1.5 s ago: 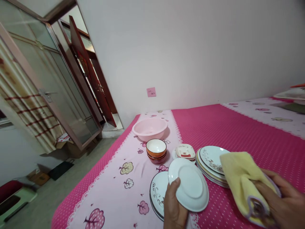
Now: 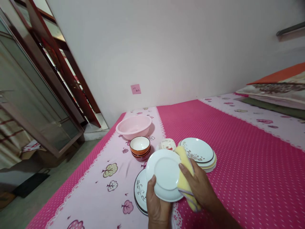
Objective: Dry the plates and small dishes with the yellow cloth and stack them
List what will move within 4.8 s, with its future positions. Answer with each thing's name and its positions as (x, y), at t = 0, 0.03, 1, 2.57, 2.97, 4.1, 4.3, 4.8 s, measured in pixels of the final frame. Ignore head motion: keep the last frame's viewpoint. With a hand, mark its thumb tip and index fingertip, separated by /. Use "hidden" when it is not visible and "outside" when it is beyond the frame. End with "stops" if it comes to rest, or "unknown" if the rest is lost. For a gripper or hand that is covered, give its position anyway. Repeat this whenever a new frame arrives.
white floral plate with dark rim: (166, 174) (165, 174) (174, 178) (175, 187) (163, 176) (170, 170) (172, 167) (164, 174)
yellow cloth: (187, 177) (187, 179) hidden hidden (182, 187) (190, 178) (191, 176) (170, 191)
left hand: (155, 174)/(160, 165) (154, 174)/(159, 165) (162, 173)/(160, 167) (161, 172)/(161, 169) (150, 170)/(153, 166) (159, 168)/(159, 165) (160, 169)/(161, 162) (146, 171)/(161, 165)

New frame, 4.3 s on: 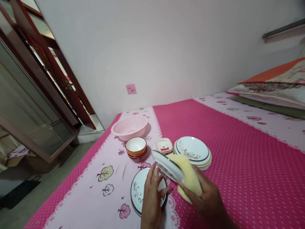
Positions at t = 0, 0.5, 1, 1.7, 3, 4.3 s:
white floral plate with dark rim: (169, 167) (161, 175) (162, 175) (179, 181) (163, 177) (166, 174)
yellow cloth: (188, 176) (167, 191) (202, 166) (187, 172) (191, 182) (171, 195)
left hand: (157, 170)/(158, 163) (143, 173)/(158, 166) (143, 173)/(151, 164) (161, 175)/(170, 166) (147, 172)/(156, 164) (152, 174)/(160, 170)
right hand: (180, 181)/(181, 166) (170, 205)/(159, 189) (205, 159)/(202, 155) (188, 184)/(175, 168) (190, 189)/(189, 193) (178, 202)/(170, 195)

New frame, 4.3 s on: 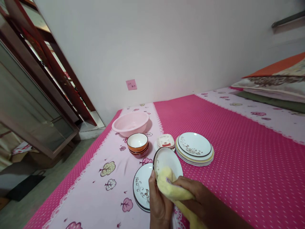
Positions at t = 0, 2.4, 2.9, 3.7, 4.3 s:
white floral plate with dark rim: (168, 169) (159, 168) (163, 166) (178, 159) (183, 156)
yellow cloth: (175, 191) hidden (200, 193) stops
left hand: (154, 169)/(162, 165) (140, 169)/(146, 161) (144, 169)/(151, 161) (165, 167)/(166, 158) (171, 167)/(171, 158)

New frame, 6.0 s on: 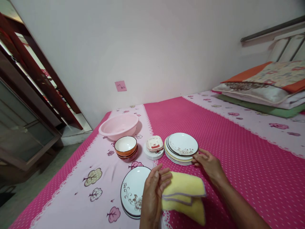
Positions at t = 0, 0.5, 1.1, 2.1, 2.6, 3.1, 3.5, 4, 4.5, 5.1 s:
left hand: (158, 171)/(162, 165) (158, 171)/(162, 165) (158, 170)/(162, 165) (159, 171)/(165, 166) (161, 171)/(166, 167) (161, 171)/(166, 167) (161, 172)/(166, 167) (164, 172)/(169, 168) stops
right hand: (193, 154)/(197, 149) (194, 154)/(195, 149) (193, 155)/(194, 149) (185, 162)/(182, 158) (183, 162)/(181, 157) (189, 157)/(188, 154) (193, 155)/(193, 150) (192, 150)/(193, 145) (192, 151)/(193, 146) (181, 159)/(175, 157)

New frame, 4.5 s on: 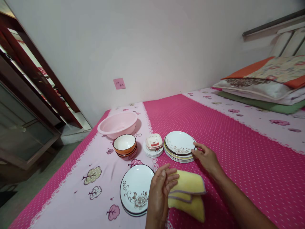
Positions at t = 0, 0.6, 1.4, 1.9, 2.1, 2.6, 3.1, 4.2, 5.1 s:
left hand: (164, 169)/(169, 166) (165, 170)/(170, 166) (166, 170)/(172, 167) (169, 170)/(174, 167) (169, 169)/(174, 167) (169, 170)/(174, 168) (168, 170)/(174, 169) (169, 169)/(174, 170) (153, 171)/(155, 167)
right hand: (192, 148)/(192, 143) (180, 157)/(174, 154) (179, 161)/(173, 156) (176, 161)/(168, 153) (176, 160)/(168, 153) (176, 160)/(169, 153) (180, 156)/(177, 154) (183, 154)/(184, 151) (173, 166)/(176, 169)

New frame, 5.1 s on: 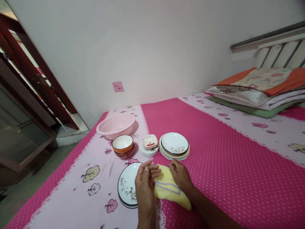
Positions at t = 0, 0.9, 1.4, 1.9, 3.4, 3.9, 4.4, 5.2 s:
yellow cloth: (171, 186) (171, 186) (171, 186) (171, 186) (173, 186) (186, 198) (185, 216) outside
white floral plate with dark rim: (133, 183) (133, 183) (133, 183) (133, 183) (135, 186) (134, 187) (129, 221) outside
right hand: (167, 164)/(170, 167) (191, 184)/(188, 177) outside outside (171, 197)/(163, 181) (183, 183)/(180, 182) unknown

